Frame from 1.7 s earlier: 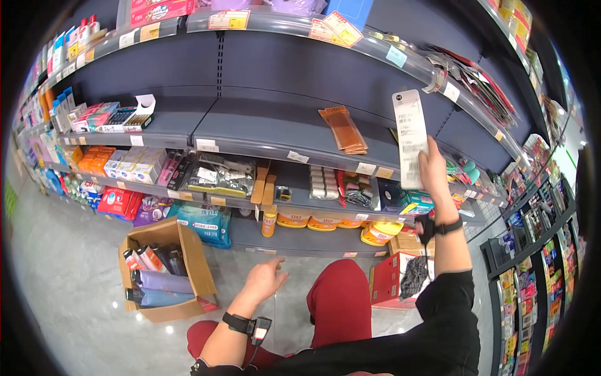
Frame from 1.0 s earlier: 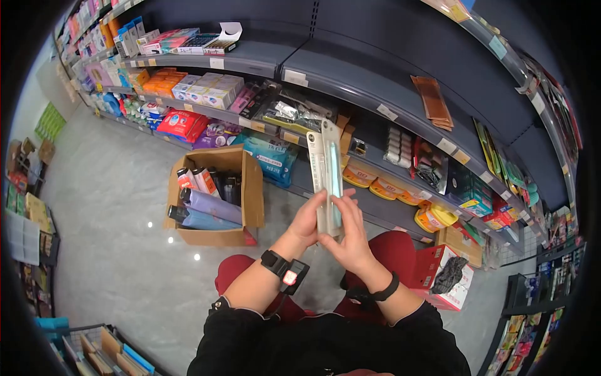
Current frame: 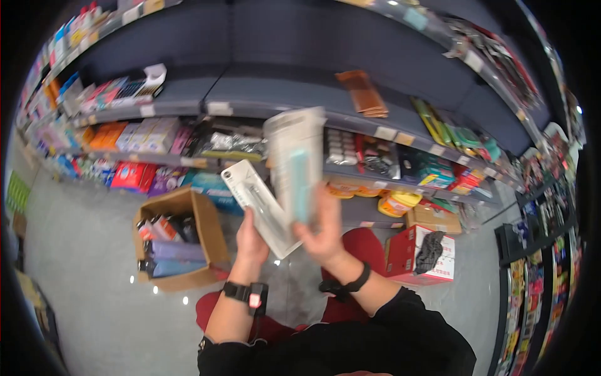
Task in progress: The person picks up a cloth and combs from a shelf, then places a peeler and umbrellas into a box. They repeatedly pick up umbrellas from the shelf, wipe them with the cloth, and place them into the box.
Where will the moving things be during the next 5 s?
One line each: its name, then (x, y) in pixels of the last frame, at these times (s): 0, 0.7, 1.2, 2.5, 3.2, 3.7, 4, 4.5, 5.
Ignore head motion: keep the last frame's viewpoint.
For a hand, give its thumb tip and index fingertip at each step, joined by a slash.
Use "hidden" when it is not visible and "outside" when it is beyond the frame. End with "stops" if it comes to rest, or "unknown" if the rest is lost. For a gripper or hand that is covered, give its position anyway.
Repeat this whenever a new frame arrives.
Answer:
peelers on white cards: (297, 174) (266, 205) (355, 148) (423, 120) stops
open cardboard box: (180, 241) (180, 241) (180, 241) (180, 241) (188, 235) (214, 234) (236, 238) (248, 243) (248, 243)
purple folded umbrella: (175, 250) (175, 250) (175, 250) (175, 250) (175, 250) (175, 250) (175, 250) (237, 263) (255, 251)
left hand: (248, 208)/(262, 199) (280, 218)/(280, 207) (303, 223)/(307, 217) (242, 216)/(238, 212) (242, 230)/(240, 225) (244, 233)/(240, 227) (245, 235)/(239, 230) (205, 216)/(202, 212) (198, 215)/(199, 211)
right hand: (295, 224)/(318, 185) (288, 246)/(296, 213) (372, 198)/(378, 177) (223, 267)/(206, 249) (223, 274)/(225, 263) (252, 265)/(248, 258) (284, 273)/(287, 266) (235, 261)/(225, 241) (257, 239)/(252, 218)

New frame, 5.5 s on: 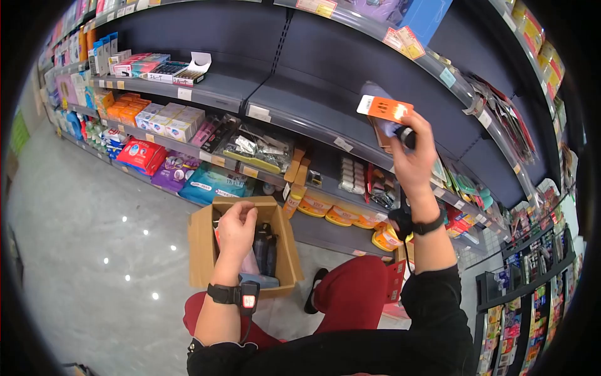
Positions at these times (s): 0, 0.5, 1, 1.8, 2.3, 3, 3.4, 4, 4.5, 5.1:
purple folded umbrella: (385, 113) (367, 120) stops
blue folded umbrella: (259, 281) (259, 281) (259, 281) (259, 281) (259, 281) (257, 278) (269, 256) stops
left hand: (253, 210)/(251, 206) (261, 213)/(258, 210) (264, 223)/(260, 217) (270, 235)/(266, 222) (205, 201)/(204, 198) (213, 202)/(214, 200) (237, 217)/(235, 211) (249, 224)/(246, 214) (254, 229)/(250, 218) (255, 232)/(250, 219)
right hand: (395, 135)/(404, 116) (359, 147)/(368, 126) (368, 147)/(373, 132) (355, 138)/(371, 124) (315, 181)/(324, 153) (246, 278)/(237, 258) (352, 199)/(363, 182) (401, 182)/(409, 164) (399, 180)/(404, 167) (402, 178)/(405, 169)

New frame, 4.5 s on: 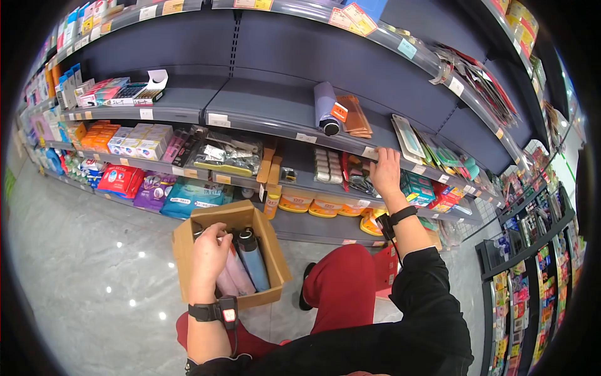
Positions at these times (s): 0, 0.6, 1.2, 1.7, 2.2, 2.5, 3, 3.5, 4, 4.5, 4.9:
blue folded umbrella: (253, 259) (253, 259) (253, 259) (253, 259) (256, 267) (257, 264) (239, 211) (239, 235) (251, 227) (278, 253) (260, 214)
dark gray checked cloth: (414, 261) (414, 261) (414, 261) (414, 261) (414, 261) (414, 261) (414, 261) (414, 261) (398, 255) (283, 205) (275, 244)
left hand: (229, 237)/(224, 226) (231, 240)/(225, 228) (232, 242)/(226, 229) (205, 222)/(200, 215) (168, 219)/(169, 217) (184, 221)/(184, 219) (217, 224)/(213, 216) (244, 236)/(247, 233) (266, 243)/(260, 225) (286, 262)/(279, 229) (268, 244)/(257, 216)
right hand: (374, 164)/(377, 149) (376, 161)/(378, 151) (367, 156)/(369, 147) (302, 179)/(300, 167) (244, 255)/(240, 236) (252, 248)/(253, 237) (290, 218)/(282, 214) (384, 219)/(388, 210) (402, 251)/(401, 246) (285, 215)/(290, 193) (272, 252)/(281, 223)

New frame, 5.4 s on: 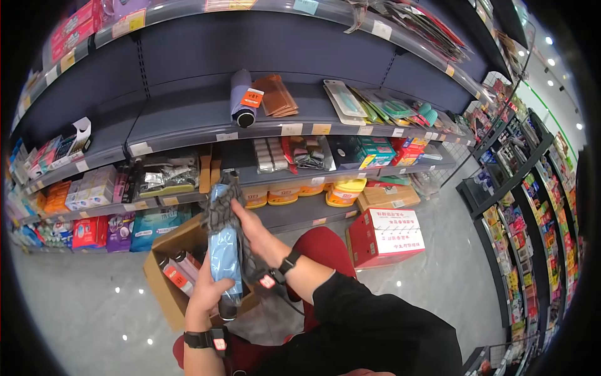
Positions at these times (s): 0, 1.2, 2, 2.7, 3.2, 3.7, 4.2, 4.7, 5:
purple folded umbrella: (242, 97) (242, 97) (242, 97) (242, 97) (242, 97) (243, 87) (194, 154) (206, 249) (216, 253)
blue folded umbrella: (224, 252) (217, 231) (222, 230) (183, 111) (216, 95) stops
dark gray checked cloth: (225, 205) (216, 232) (212, 207) (237, 214) (241, 213) (235, 225) (265, 196) (209, 190) (227, 222)
left hand: (229, 282)/(218, 243) (237, 276)/(211, 247) (232, 275)/(210, 250) (186, 154)/(181, 150) (222, 100)/(208, 115) (257, 122)/(241, 94) (171, 211)/(174, 196) (199, 297)/(189, 270) (201, 317)/(187, 284)
right hand: (230, 202)/(218, 206) (219, 234)/(220, 225) (212, 214)/(217, 200) (229, 223)/(224, 220) (234, 229)/(231, 220) (227, 243)/(232, 233) (252, 206)/(251, 194) (211, 203)/(230, 161) (255, 168)/(224, 185)

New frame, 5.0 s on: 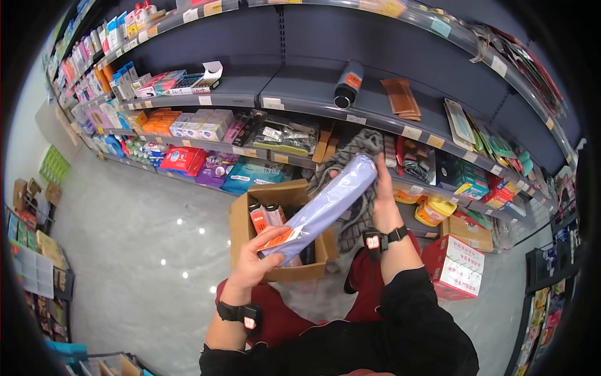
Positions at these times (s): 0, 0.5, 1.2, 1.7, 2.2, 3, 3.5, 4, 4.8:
purple folded umbrella: (321, 209) (323, 211) (324, 196) (351, 188) (385, 76) (369, 93) stops
pink folded umbrella: (277, 218) (277, 218) (277, 218) (277, 218) (277, 218) (277, 218) (286, 238) (274, 226) (315, 242)
dark gray checked cloth: (355, 179) (372, 173) (313, 193) (391, 181) (364, 190) (368, 195) (355, 195) (364, 191) (345, 199)
left hand: (280, 256)/(282, 225) (293, 264)/(288, 224) (284, 241)/(283, 211) (303, 231)/(308, 196) (371, 108)/(371, 75) (337, 127)/(335, 117) (282, 222)/(284, 215) (237, 242)/(232, 230) (304, 279)/(303, 263)
right hand: (379, 151)/(347, 157) (377, 159)/(360, 159) (309, 212)/(308, 188) (407, 166)/(405, 161) (365, 177)/(362, 175) (370, 180)/(367, 176) (358, 180)/(355, 177) (366, 177)/(365, 174) (348, 185)/(346, 182)

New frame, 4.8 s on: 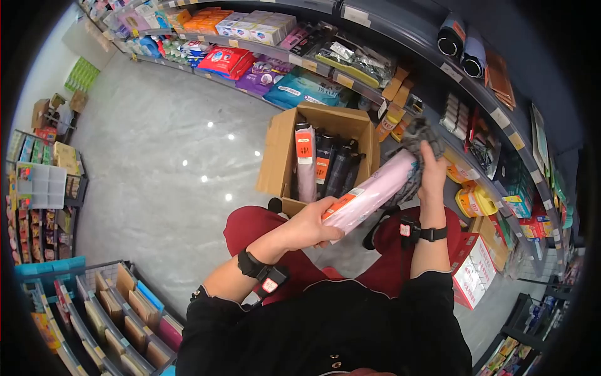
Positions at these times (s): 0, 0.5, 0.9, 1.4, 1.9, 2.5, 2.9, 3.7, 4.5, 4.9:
pink folded umbrella: (370, 195) (411, 177) (406, 188) (403, 173) (395, 173) (396, 173) (385, 158) (388, 137) (518, 53) (509, 45)
dark gray checked cloth: (413, 155) (391, 164) (381, 227) (377, 237) (386, 156) (454, 126) (374, 163) (379, 200) (392, 181) (391, 180)
left hand: (343, 235)/(345, 213) (378, 221)/(371, 204) (372, 219)/(385, 191) (379, 230)/(377, 211) (367, 218)/(364, 198) (366, 203)/(378, 209) (353, 176)/(367, 185) (357, 191)/(350, 167) (467, 65)/(457, 36) (469, 56)/(471, 20)
right hand: (423, 141)/(420, 136) (413, 170)/(381, 163) (423, 189)/(395, 181) (390, 191)/(388, 186) (395, 172)/(397, 153) (474, 143)/(481, 125) (369, 199)/(363, 174) (396, 163)/(376, 165) (398, 162)/(391, 158) (396, 163)/(393, 156)

